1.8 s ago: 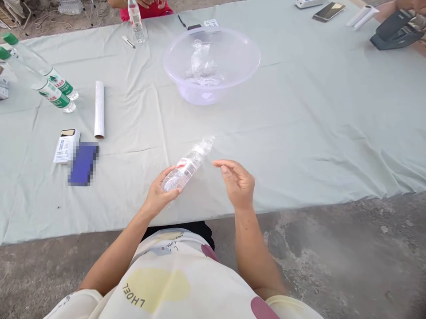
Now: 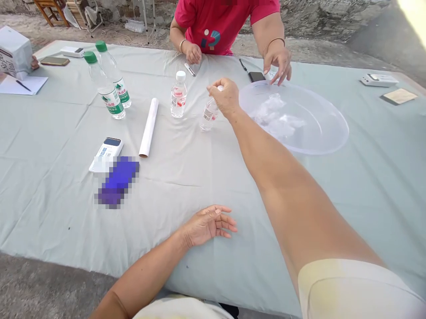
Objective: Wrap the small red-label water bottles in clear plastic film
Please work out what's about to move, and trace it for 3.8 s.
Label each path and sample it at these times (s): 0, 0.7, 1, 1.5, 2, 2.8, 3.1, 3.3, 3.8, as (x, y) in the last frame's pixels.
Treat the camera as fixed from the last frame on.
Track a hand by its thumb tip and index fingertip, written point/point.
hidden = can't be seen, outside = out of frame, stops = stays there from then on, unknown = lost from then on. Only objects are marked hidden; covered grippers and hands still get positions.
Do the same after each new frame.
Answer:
small red-label water bottle with white cap: (178, 96) (179, 103) (183, 135) (182, 150) stops
crumpled piece of clear plastic film: hidden hidden hidden hidden hidden (210, 222) (214, 237) (193, 232) (204, 230)
left hand: (221, 209)/(230, 212) (221, 211)/(228, 212) (222, 212)/(229, 213) (225, 213)/(231, 213) (226, 214)/(232, 212) (219, 212)/(221, 201) (207, 220)/(215, 219) (189, 210)/(195, 213) (195, 212)/(199, 218)
right hand: (207, 82)/(211, 89) (169, 102)/(170, 99) (175, 130)/(178, 124) (220, 111)/(221, 109) (296, 111)/(296, 123) (254, 229)/(245, 219) (221, 230)/(220, 231) (235, 223)/(234, 224) (221, 231)/(219, 228)

